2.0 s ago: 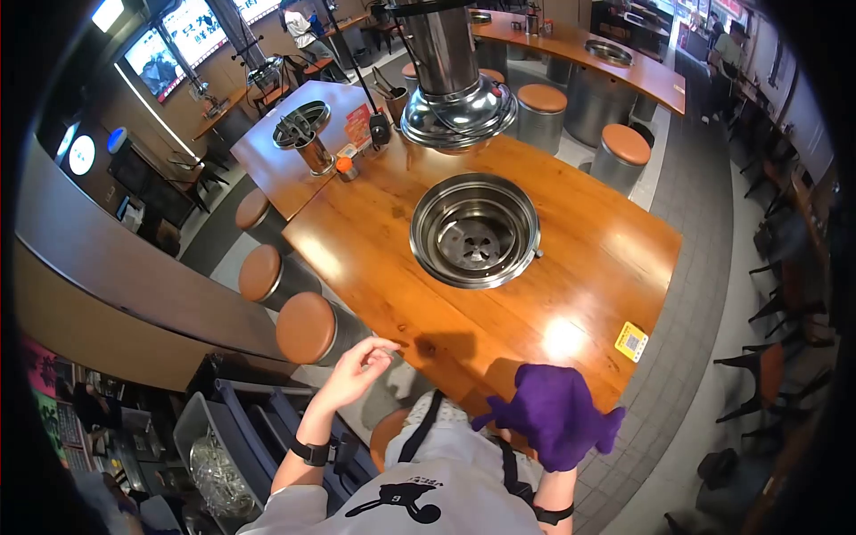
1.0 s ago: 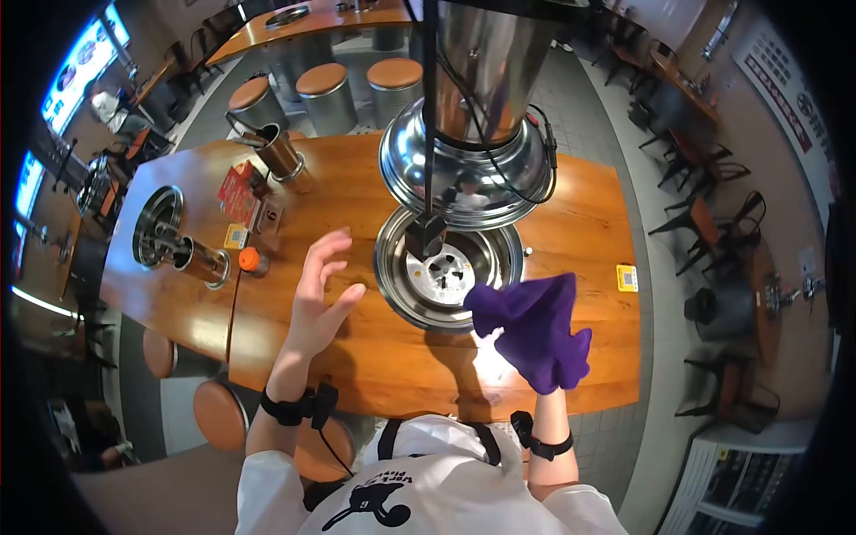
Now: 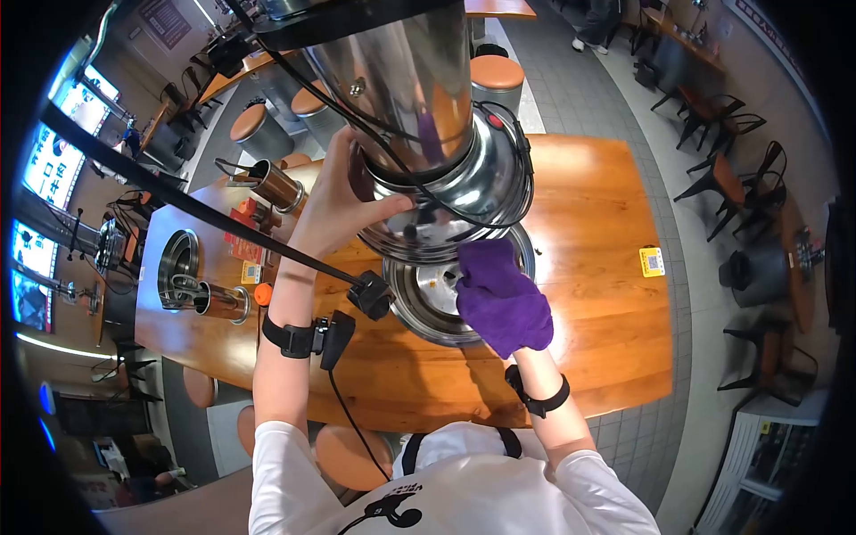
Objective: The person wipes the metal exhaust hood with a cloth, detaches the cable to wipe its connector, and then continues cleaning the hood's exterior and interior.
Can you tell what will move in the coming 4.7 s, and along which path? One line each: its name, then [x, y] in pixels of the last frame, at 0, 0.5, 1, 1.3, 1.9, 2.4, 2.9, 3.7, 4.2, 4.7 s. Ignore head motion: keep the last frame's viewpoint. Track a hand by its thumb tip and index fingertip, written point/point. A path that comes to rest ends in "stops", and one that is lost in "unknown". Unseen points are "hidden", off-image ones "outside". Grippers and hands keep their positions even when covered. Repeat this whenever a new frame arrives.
purple cleaning cloth: [503, 300] [520, 283] [510, 283] [501, 300] [474, 283] [462, 292] [502, 337] [442, 278] [453, 284] hidden
steel exhaust hood with pipe: [425, 154] [428, 152] [424, 150] [425, 150] [428, 154] [428, 148] [435, 147] [415, 156] [431, 136] hidden
black cable with switch connector: [370, 294] [370, 294] [370, 294] [370, 294] [370, 294] [370, 294] [370, 294] [332, 242] [403, 283] hidden
left hand: [409, 199]/[373, 135] [412, 204]/[370, 128] [412, 209]/[373, 128] [411, 210]/[370, 125] [407, 211]/[364, 126] [410, 214]/[361, 128] [349, 215]/[333, 188] [357, 217]/[394, 230] [418, 309]/[420, 311] unknown
right hand: [465, 286]/[465, 266] [478, 280]/[485, 256] [470, 272]/[481, 243] [466, 278]/[476, 248] [455, 278]/[466, 244] [450, 285]/[457, 251] [478, 310]/[484, 290] [431, 248]/[441, 194] [452, 268]/[455, 235] unknown

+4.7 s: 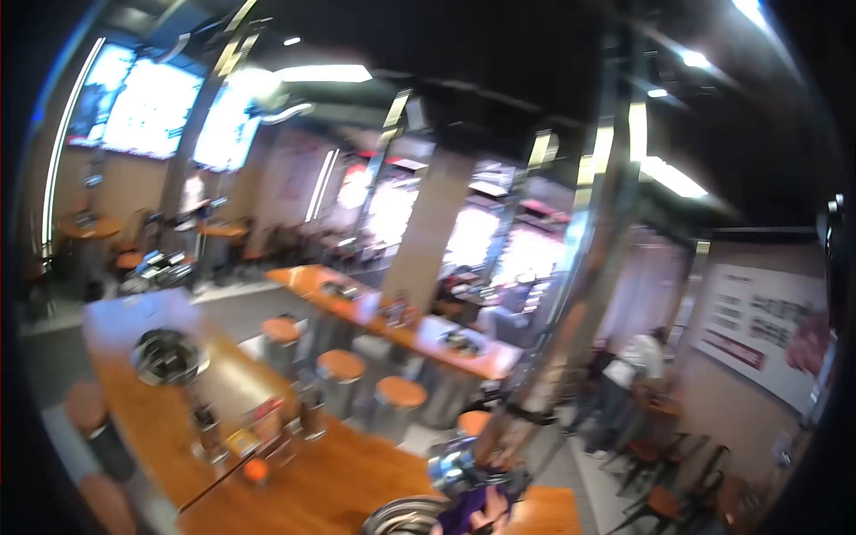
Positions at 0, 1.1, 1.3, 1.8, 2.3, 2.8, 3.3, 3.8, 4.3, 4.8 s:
purple cleaning cloth: hidden hidden hidden [462, 498] [466, 493] [464, 493] [435, 466] [459, 483] [432, 454] [434, 455]
steel exhaust hood with pipe: hidden hidden hidden [497, 462] [500, 461] [492, 460] [489, 460] [492, 453] [511, 465] [514, 463]

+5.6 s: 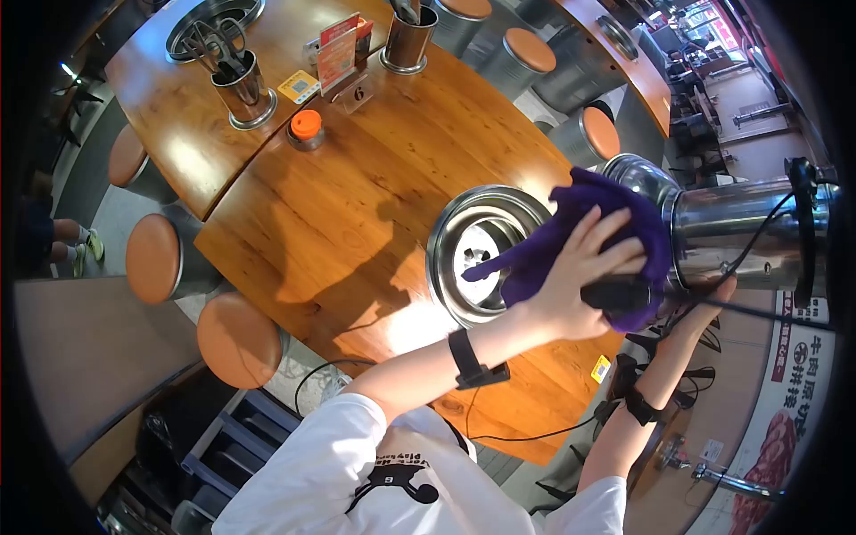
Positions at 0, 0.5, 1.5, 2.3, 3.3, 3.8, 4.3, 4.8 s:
purple cleaning cloth: [588, 247] [593, 190] [596, 283] [671, 225] [670, 259] [653, 261] [666, 255] [684, 227]
steel exhaust hood with pipe: [687, 238] [682, 242] [685, 239] [694, 248] [702, 270] [703, 269] [699, 264] [694, 265]
left hand: [633, 304]/[646, 263] [621, 219]/[643, 186] [603, 345]/[623, 331] [667, 241]/[690, 209] [661, 288]/[694, 270] [656, 281]/[696, 265] [656, 280]/[702, 274] [675, 243]/[708, 205]
right hand: [721, 274]/[708, 263] [727, 273]/[714, 256] [726, 269]/[718, 252] [716, 266]/[710, 246] [704, 255]/[737, 247] [710, 260]/[726, 244] stops

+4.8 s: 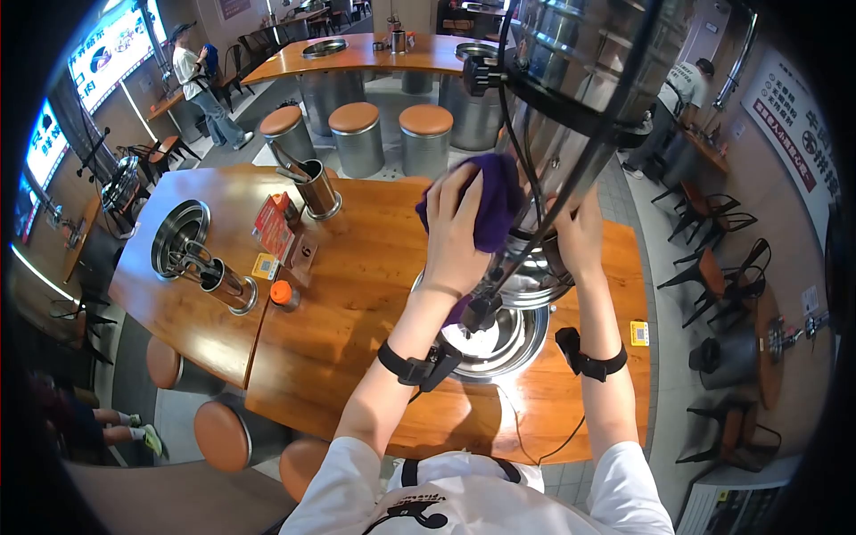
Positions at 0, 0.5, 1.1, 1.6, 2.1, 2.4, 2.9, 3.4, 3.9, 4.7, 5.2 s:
purple cleaning cloth: [481, 203] [491, 211] [434, 274] [585, 350] [609, 192] [600, 160] [598, 186] [593, 185] [598, 168] [578, 265] [589, 252]
steel exhaust hood with pipe: [532, 214] [540, 216] [551, 210] [551, 210] [554, 190] [530, 188] [527, 188] [533, 186] [532, 195] [547, 210] [542, 202]
left hand: [493, 218]/[482, 172] [493, 226]/[492, 184] [443, 250]/[409, 202] [469, 414]/[469, 398] [528, 190]/[510, 137] [522, 222]/[504, 158] [521, 223]/[513, 158] [523, 222]/[508, 159] [524, 219]/[510, 154] [525, 222]/[508, 156] [505, 216]/[497, 162]
right hand: [543, 200]/[567, 168] [540, 199]/[572, 163] [581, 299]/[603, 254] [606, 359]/[585, 332] [590, 211]/[604, 180] [569, 180]/[595, 135] [570, 207]/[591, 175] [566, 197]/[579, 168] [555, 176]/[580, 153] [556, 279]/[567, 253] [580, 264]/[588, 234]

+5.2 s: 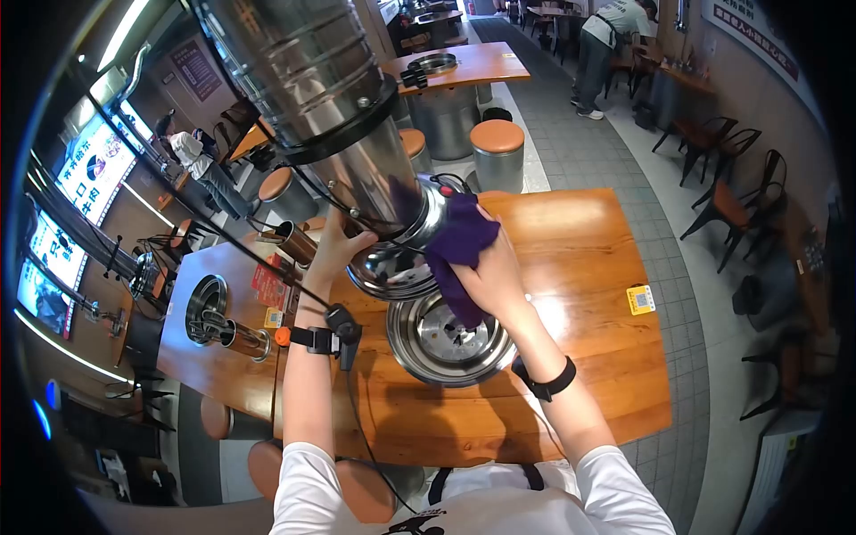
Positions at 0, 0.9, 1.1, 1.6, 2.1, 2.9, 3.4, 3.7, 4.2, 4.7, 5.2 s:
purple cleaning cloth: [460, 243] [482, 208] [460, 183] [477, 206] [482, 213] [449, 237] [432, 256] [425, 258] [474, 238] [397, 213] [417, 205]
steel exhaust hood with pipe: [391, 214] [377, 213] [368, 212] [376, 226] [374, 233] [386, 221] [388, 218] [379, 221] [383, 220] [371, 223] [378, 216]
left hand: [375, 236]/[358, 192] [357, 249]/[345, 224] [348, 253]/[337, 230] [344, 254]/[334, 240] [344, 265]/[336, 253] [368, 243]/[348, 216] [378, 240]/[357, 200] [377, 238]/[352, 193] [377, 235]/[357, 204] [373, 238]/[357, 202] [380, 235]/[361, 198]
right hand: [450, 259]/[455, 225] [486, 207]/[474, 199] [465, 181]/[452, 176] [479, 206]/[459, 183] [478, 212]/[462, 194] [443, 259]/[436, 218] [419, 262]/[426, 220] [409, 270]/[419, 231] [460, 222]/[456, 208] [399, 228]/[397, 202] [385, 217]/[421, 138]

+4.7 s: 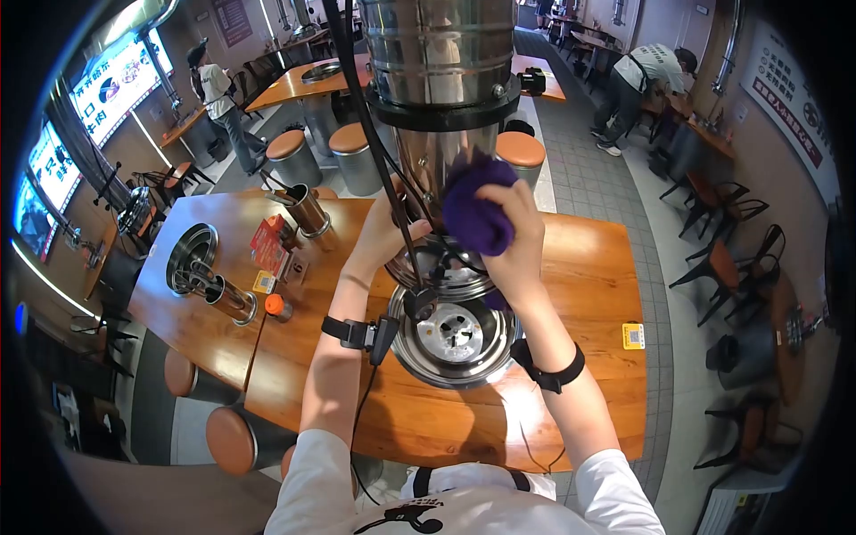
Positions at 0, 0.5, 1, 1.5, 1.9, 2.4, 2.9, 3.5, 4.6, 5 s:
purple cleaning cloth: [479, 209] [496, 205] [506, 192] [468, 198] [451, 225] [466, 261] [424, 296] [411, 273] [528, 230] [496, 288]
steel exhaust hood with pipe: [444, 211] [446, 206] [444, 208] [442, 211] [449, 198] [451, 200] [455, 210] [437, 208] [453, 204] [381, 217]
left hand: [431, 225]/[418, 184] [434, 224]/[422, 181] [428, 230]/[418, 181] [435, 220]/[420, 178] [437, 215]/[421, 167] [413, 200]/[419, 176] [407, 198]/[423, 179] [395, 213]/[413, 185] [406, 209]/[410, 184] [349, 247]/[350, 236]
right hand: [473, 223]/[485, 197] [460, 208]/[515, 140] [501, 119]/[490, 121] [423, 221]/[438, 180] [435, 258]/[427, 224] [457, 285]/[455, 254] [413, 315]/[416, 288] [407, 283]/[407, 253] [512, 227]/[515, 210] [476, 309]/[476, 289]

